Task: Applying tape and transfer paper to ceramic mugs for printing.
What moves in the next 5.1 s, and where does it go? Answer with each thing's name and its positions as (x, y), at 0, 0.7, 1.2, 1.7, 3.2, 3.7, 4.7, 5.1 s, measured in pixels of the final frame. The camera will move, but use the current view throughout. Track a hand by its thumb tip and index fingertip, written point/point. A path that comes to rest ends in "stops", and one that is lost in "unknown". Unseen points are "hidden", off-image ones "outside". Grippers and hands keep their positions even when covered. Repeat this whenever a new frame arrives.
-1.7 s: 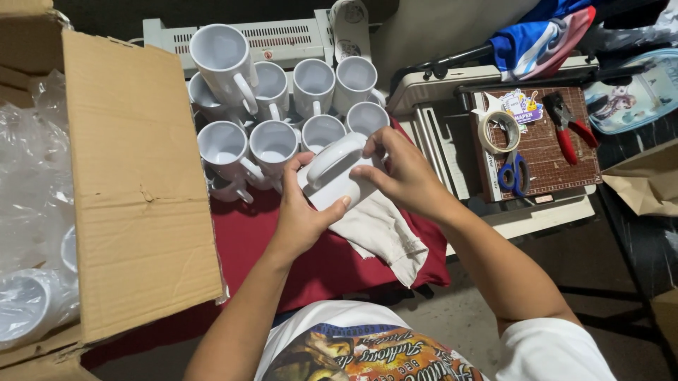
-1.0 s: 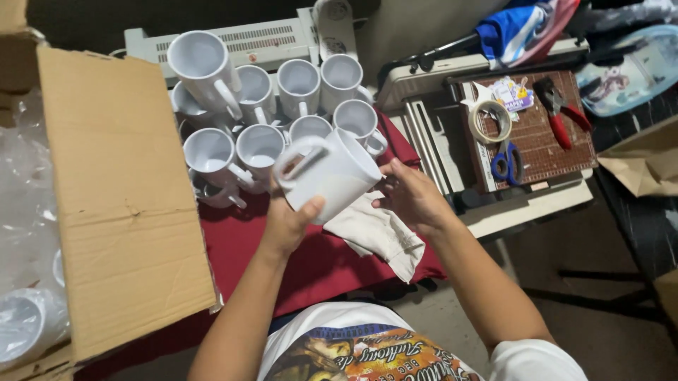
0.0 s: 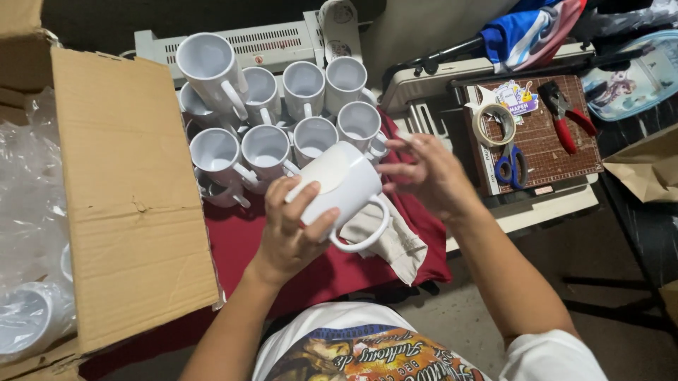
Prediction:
white mug with transfer paper: (339, 188) (349, 181) (339, 197) (329, 195) (326, 189) (323, 180) (305, 123) (289, 59)
left hand: (337, 224)/(328, 211) (361, 248)/(367, 221) (345, 217)/(333, 160) (326, 207)/(342, 166) (341, 202)/(322, 161) (342, 200)/(311, 154) (318, 174)/(295, 113) (290, 122)/(275, 107)
right hand: (417, 141)/(406, 141) (368, 183)/(387, 117) (346, 206)/(336, 105) (388, 142)/(393, 107) (349, 199)/(355, 186) (347, 193)/(361, 181) (355, 140)/(347, 153) (313, 92)/(311, 101)

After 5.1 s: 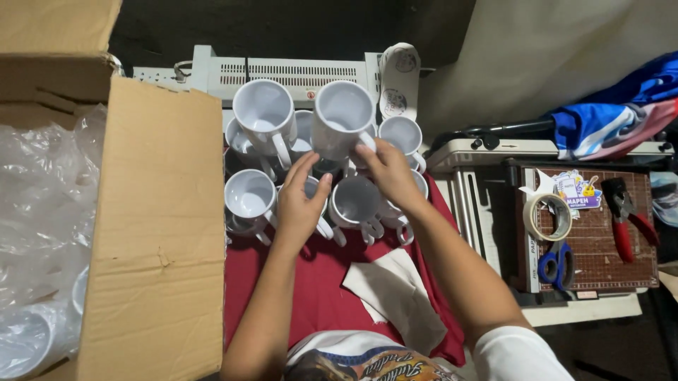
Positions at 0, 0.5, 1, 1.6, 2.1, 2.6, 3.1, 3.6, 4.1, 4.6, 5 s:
white mug with transfer paper: (343, 121) (333, 113) (317, 101) stops
plain white mug: (80, 292) (80, 292) (80, 292) (80, 292) (80, 292) (193, 232) (146, 220) (9, 139) outside outside (26, 169)
clear plastic mug bag: hidden hidden hidden (83, 322) (83, 322) (182, 247) (145, 227) outside outside outside outside
left hand: (329, 176)/(317, 155) (340, 171)/(326, 150) (344, 191)/(328, 167) (336, 226)/(321, 197) (116, 203)/(103, 181) (205, 271)/(206, 247) (150, 204)/(160, 194) outside/(11, 105) outside outside outside
right hand: (359, 147)/(354, 152) (343, 141)/(352, 151) (372, 167)/(378, 156) (340, 222)/(338, 211) (132, 202)/(124, 187) (104, 193)/(121, 169) (82, 147)/(97, 133) (27, 95)/(73, 111) (85, 66)/(56, 70) (57, 92)/(40, 107) (81, 114)/(71, 131)

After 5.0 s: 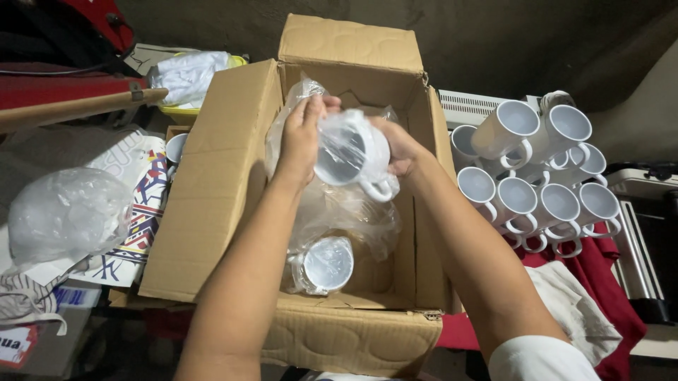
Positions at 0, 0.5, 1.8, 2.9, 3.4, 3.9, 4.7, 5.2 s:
plain white mug: (351, 150) (352, 153) (323, 123) (444, 128) (565, 182) (553, 210) (545, 227) (563, 243)
white wiping cloth: (574, 309) (574, 309) (574, 309) (574, 309) (574, 309) (574, 309) (581, 278) (546, 294)
clear plastic mug bag: (343, 146) (351, 145) (305, 106) (358, 196) hidden hidden hidden hidden
left hand: (312, 100)/(332, 106) (331, 119)/(350, 127) (281, 99)/(314, 99) (371, 223)/(359, 206) (518, 247)/(512, 217) (560, 252)/(532, 249) (540, 260)/(517, 263) (564, 286)/(550, 275)
right hand: (365, 119)/(348, 130) (370, 108)/(351, 128) (339, 124)/(344, 111) (484, 142)/(466, 139) (548, 219)/(532, 210) (560, 245)/(529, 237) (611, 267)/(589, 263) (576, 270)/(528, 253)

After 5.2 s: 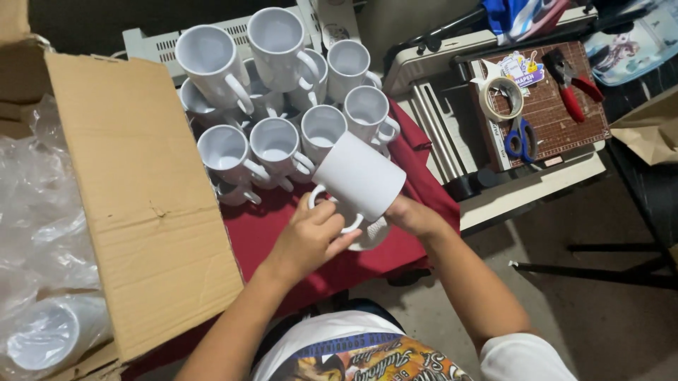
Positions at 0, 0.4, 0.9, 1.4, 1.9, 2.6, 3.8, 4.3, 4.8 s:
plain white mug: (359, 178) (348, 179) (326, 183) (324, 182) (337, 170) (318, 183) (276, 169) (290, 174) (291, 175)
white wiping cloth: (367, 233) (345, 267) (318, 269) (327, 250) (333, 240) (307, 256) (366, 184) (336, 161) (335, 169)
left hand: (352, 232)/(334, 227) (326, 221)/(311, 190) (296, 187)/(294, 157) (286, 187)/(290, 157) (284, 182)/(269, 157) (299, 185)/(291, 158) (267, 171)/(264, 159) (316, 185)/(269, 166) (321, 190)/(266, 164)
right hand: (373, 204)/(353, 192) (425, 186)/(350, 167) (407, 188)/(325, 172) (404, 182)/(321, 172) (408, 186)/(341, 163) (348, 233)/(317, 179) (411, 165)/(388, 148) (335, 189)/(332, 160) (327, 202)/(319, 169)

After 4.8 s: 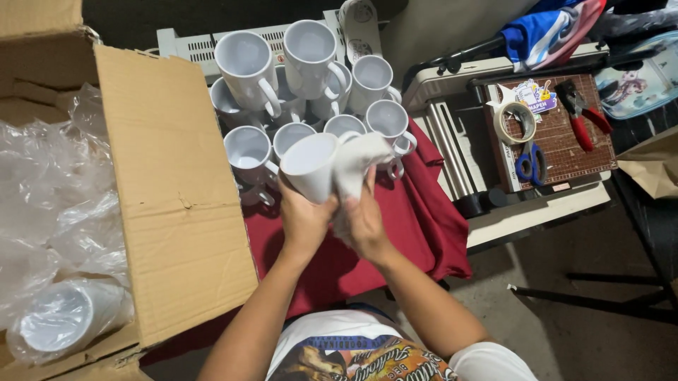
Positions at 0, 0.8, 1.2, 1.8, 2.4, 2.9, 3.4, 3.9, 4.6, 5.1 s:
plain white mug: (315, 171) (333, 182) (335, 187) (355, 181) (359, 196) (362, 183) (369, 208) (346, 191) (335, 186) (329, 172)
white wiping cloth: (360, 167) (382, 196) (378, 196) (385, 181) (369, 151) (399, 163) (369, 164) (377, 157) (368, 184) (385, 193)
left hand: (342, 188)/(290, 160) (352, 201)/(313, 160) (333, 193)/(332, 164) (350, 200)/(327, 160) (309, 165)/(319, 161) (378, 233)/(327, 168) (363, 258)/(357, 182) (356, 226)/(327, 170) (299, 173)/(339, 169) (303, 169)/(338, 163)
right hand: (349, 199)/(341, 168) (396, 139)/(374, 144) (402, 178)/(371, 164) (391, 172)/(382, 148) (398, 166)/(365, 155) (411, 190)/(391, 166) (411, 164)/(367, 156) (396, 180)/(377, 154) (367, 201)/(366, 180) (404, 184)/(388, 173)

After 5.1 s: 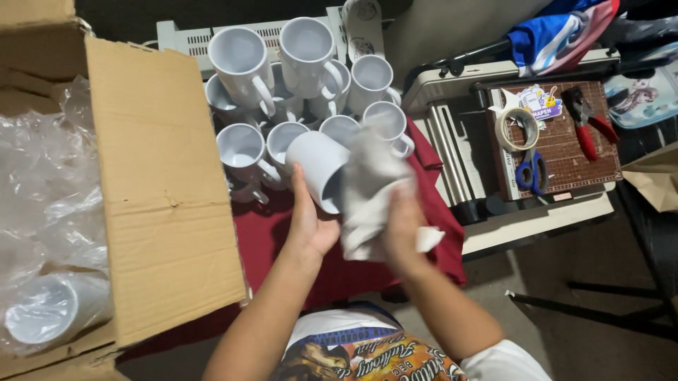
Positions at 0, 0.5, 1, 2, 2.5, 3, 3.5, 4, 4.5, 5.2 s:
plain white mug: (321, 171) (361, 172) (358, 165) (342, 174) (319, 168) (357, 208) (345, 239) (352, 223) (351, 220) (379, 198)
white wiping cloth: (376, 196) (413, 204) (351, 230) (354, 244) (393, 214) (404, 215) stops
roll of masking tape: (517, 129) (517, 129) (517, 129) (517, 129) (517, 129) (517, 129) (517, 129) (517, 129) (517, 129) (450, 136)
left hand: (292, 168)/(331, 163) (364, 182)/(345, 161) (324, 195)/(324, 169) (324, 179)/(332, 164) (275, 163)/(321, 157) (350, 203)/(354, 199) (324, 227)/(312, 206) (336, 225)/(326, 218) (336, 222)/(324, 215) (436, 195)/(436, 171)
right hand: (396, 188)/(381, 175) (348, 251)/(334, 194) (374, 172)/(348, 170) (417, 180)/(341, 165) (430, 190)/(430, 194) (369, 236)/(354, 198) (342, 226)/(327, 220) (341, 211)/(333, 210) (490, 155)/(496, 150) (465, 160)/(467, 151)

